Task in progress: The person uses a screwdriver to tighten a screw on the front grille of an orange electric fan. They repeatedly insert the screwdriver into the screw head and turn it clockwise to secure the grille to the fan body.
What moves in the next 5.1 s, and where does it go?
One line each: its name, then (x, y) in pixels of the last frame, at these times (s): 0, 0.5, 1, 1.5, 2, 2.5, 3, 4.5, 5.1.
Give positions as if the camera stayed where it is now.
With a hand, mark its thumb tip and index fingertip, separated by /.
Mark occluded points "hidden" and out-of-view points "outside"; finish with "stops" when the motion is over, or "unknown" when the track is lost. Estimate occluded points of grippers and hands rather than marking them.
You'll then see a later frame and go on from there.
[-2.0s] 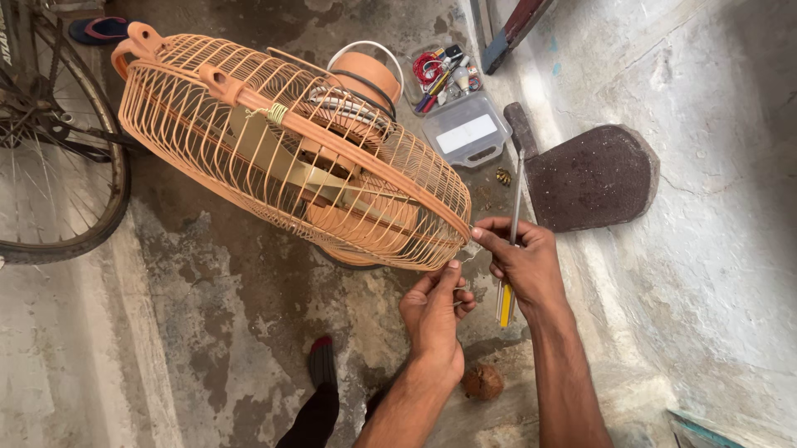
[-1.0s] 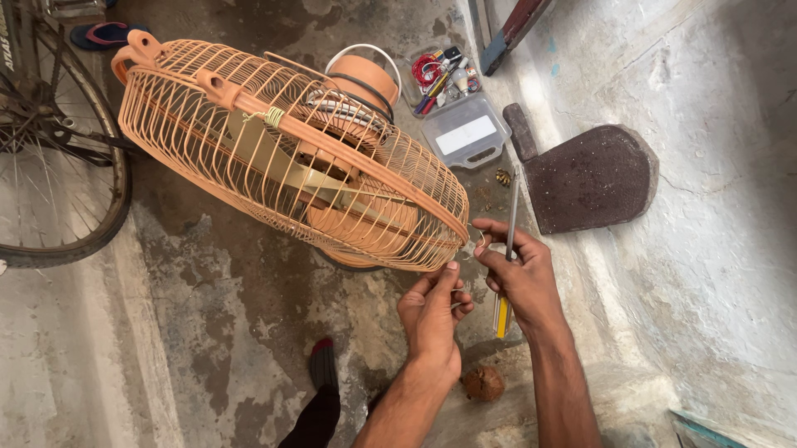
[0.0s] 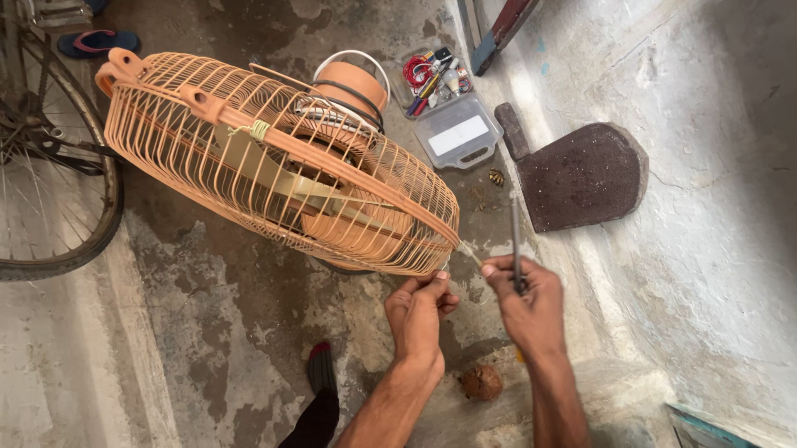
yellow-handled screwdriver: (518, 281) (474, 301) (498, 300) (505, 295) (502, 298) (491, 293) (486, 285) (495, 278) (495, 269)
thin pale tie wire: (461, 246) (451, 265) (460, 253) (460, 252) (458, 253) (457, 256) (459, 255) (455, 263) (459, 264)
left hand: (442, 277)/(448, 277) (448, 288)/(459, 289) (449, 283)/(453, 282) (451, 278)/(457, 279) (462, 289)/(442, 263) (474, 293)/(449, 255) (478, 299)/(448, 257) (486, 315)/(441, 267) (490, 309)/(449, 261)
right hand: (489, 271)/(484, 272) (451, 289)/(444, 279) (467, 281)/(469, 275) (470, 270)/(474, 270) (466, 272)/(469, 274) (458, 273)/(458, 273) (458, 265)/(455, 266) (459, 272)/(465, 261) (466, 270)/(469, 259)

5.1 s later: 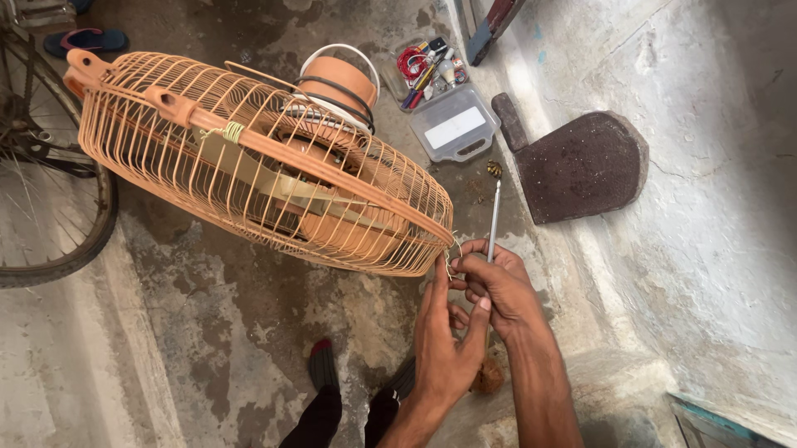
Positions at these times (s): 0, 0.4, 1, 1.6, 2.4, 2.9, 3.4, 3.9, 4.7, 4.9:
yellow-handled screwdriver: (489, 261) (508, 254) (489, 236) (492, 241) (528, 239) (507, 252) (503, 231) (500, 229) (494, 288) (506, 282)
thin pale tie wire: (452, 258) (453, 255) (451, 256) (453, 256) (460, 238) (458, 236) (455, 237) (456, 239) (461, 243) (465, 250)
left hand: (484, 303)/(441, 255) (483, 302)/(439, 255) (456, 279)/(441, 254) (452, 270)/(444, 247) (447, 277)/(450, 261) (452, 270)/(463, 262) (442, 268)/(450, 279) (447, 270)/(457, 282) (448, 273)/(465, 277) (450, 278)/(465, 277)
right hand: (460, 263)/(462, 252) (469, 246)/(468, 234) (453, 234)/(452, 230) (456, 232)/(455, 227) (492, 235)/(492, 233) (486, 237)/(480, 237) (475, 221)/(478, 224) (473, 215)/(474, 215) (478, 264)/(471, 267) (483, 266)/(477, 260)

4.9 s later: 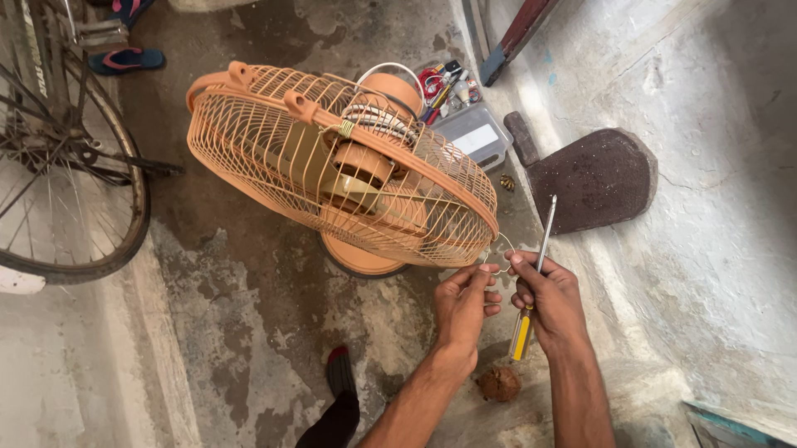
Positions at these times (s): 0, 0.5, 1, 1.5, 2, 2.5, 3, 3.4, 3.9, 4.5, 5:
yellow-handled screwdriver: (537, 276) (544, 268) (515, 276) (506, 273) (537, 252) (512, 227) (516, 219) (525, 213) (512, 232) (511, 229) (506, 214)
thin pale tie wire: (498, 246) (500, 247) (486, 245) (479, 249) (479, 252) (479, 248) (478, 233) (479, 228) (482, 222) stops
orange electric fan: (349, 168) (348, 167) (338, 163) (333, 162) (329, 162) (329, 162) (329, 162) (329, 162) (329, 162) (331, 158) (328, 164)
left hand: (485, 271)/(498, 271) (490, 288)/(481, 266) (495, 290)/(474, 247) (501, 294)/(469, 249) (498, 286)/(466, 253) (500, 280)/(470, 245) (470, 259)/(476, 262) (475, 266)/(480, 273) (488, 284)/(482, 270) (483, 270)/(489, 250) (485, 253)/(487, 242)
right hand: (516, 261)/(508, 257) (517, 255)/(520, 251) (490, 261)/(486, 258) (480, 261)/(474, 260) (502, 251)/(499, 249) (481, 228)/(478, 226) (501, 206)/(494, 208) (511, 194)/(500, 199) (493, 214)/(481, 205) (496, 206)/(487, 203) (486, 198)/(477, 202)

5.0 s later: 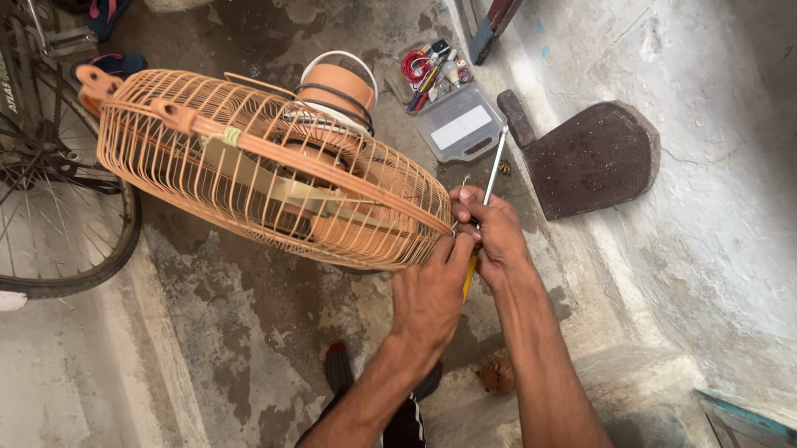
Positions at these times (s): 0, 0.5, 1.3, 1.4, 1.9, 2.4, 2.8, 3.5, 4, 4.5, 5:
yellow-handled screwdriver: (484, 212) (493, 200) (503, 281) (509, 279) (493, 285) (511, 271) (505, 258) (501, 264) (509, 256) (507, 256) (490, 261)
thin pale tie wire: (458, 218) (459, 218) hidden hidden hidden (467, 243) (460, 245) (462, 243) (466, 242) (467, 240) (457, 241)
orange electric fan: (284, 171) (286, 174) (298, 179) (302, 180) (291, 170) (292, 170) (293, 167) (293, 167) (293, 167) (287, 167) (282, 166)
left hand: (460, 257)/(461, 245) (452, 272)/(463, 250) (489, 254)/(481, 249) (495, 255)/(487, 249) (466, 239)/(464, 228) (478, 305)/(463, 287) (475, 271)/(461, 252) (451, 269)/(451, 269) (454, 257)/(453, 253) (460, 252)/(460, 253) (441, 261)/(444, 257)
right hand: (463, 196)/(453, 200) (463, 199)/(456, 200) (496, 261)/(487, 247) (484, 266)/(487, 248) (471, 278)/(465, 260) (469, 273)/(470, 261) (468, 251)/(463, 245) (466, 254)/(464, 255) (475, 253)/(473, 251) (474, 255)/(474, 253) (457, 256)/(457, 257)

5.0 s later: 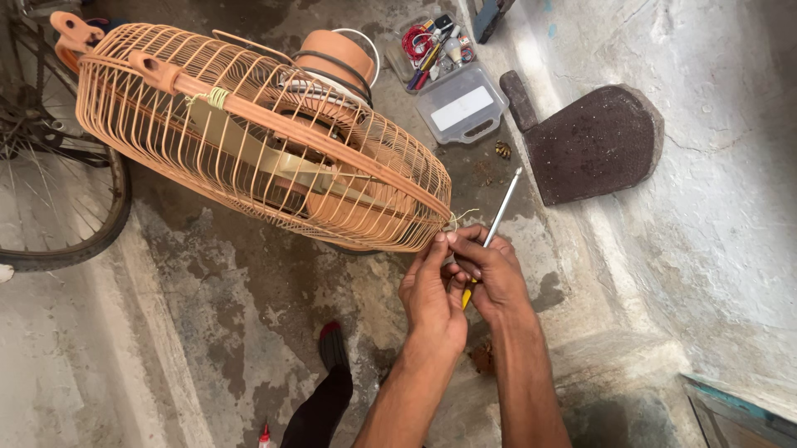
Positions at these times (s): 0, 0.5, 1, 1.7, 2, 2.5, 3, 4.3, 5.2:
yellow-handled screwdriver: (488, 241) (485, 241) (487, 241) (498, 225) (501, 207) (506, 197) (489, 216) (507, 254) (513, 216)
thin pale tie wire: (455, 221) (454, 221) (457, 221) (453, 224) (454, 220) (456, 211) (458, 204) hidden (455, 230)
left hand: (439, 241)/(441, 237) (438, 232)/(441, 243) (443, 235)/(447, 235) (440, 237)/(440, 237) (438, 232)/(440, 231) (458, 247)/(457, 236) (462, 234)/(465, 214) (477, 223)/(482, 204) (466, 237)/(469, 234)
right hand: (454, 236)/(455, 238) (452, 236)/(453, 239) (457, 237)/(456, 235) (459, 230)/(456, 222) (464, 215)/(457, 197) (467, 194)/(464, 191) (456, 214)/(453, 203) (473, 251)/(467, 248) (471, 220)/(468, 210)

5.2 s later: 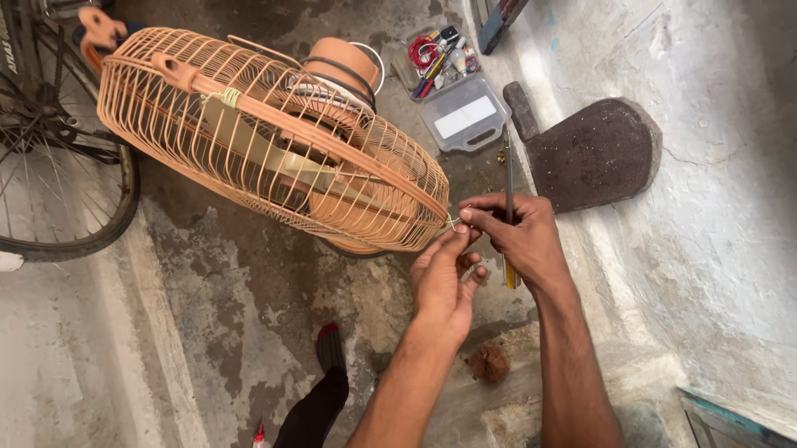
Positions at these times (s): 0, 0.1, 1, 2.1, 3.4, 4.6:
yellow-handled screwdriver: (509, 209) (509, 207) (516, 236) (551, 241) (520, 243) (483, 257)
thin pale tie wire: (453, 223) (452, 219) (446, 210) (456, 209) (466, 223) (468, 212)
left hand: (463, 228)/(467, 227) (460, 228)/(462, 227) (445, 219)/(449, 215) (479, 253)/(483, 245) (479, 238)/(491, 238) (483, 193)/(490, 190)
right hand: (469, 212)/(466, 203) (468, 209)/(466, 204) (476, 230)/(479, 204) (498, 224)/(507, 209) (481, 229)/(481, 223) (475, 251)/(475, 234)

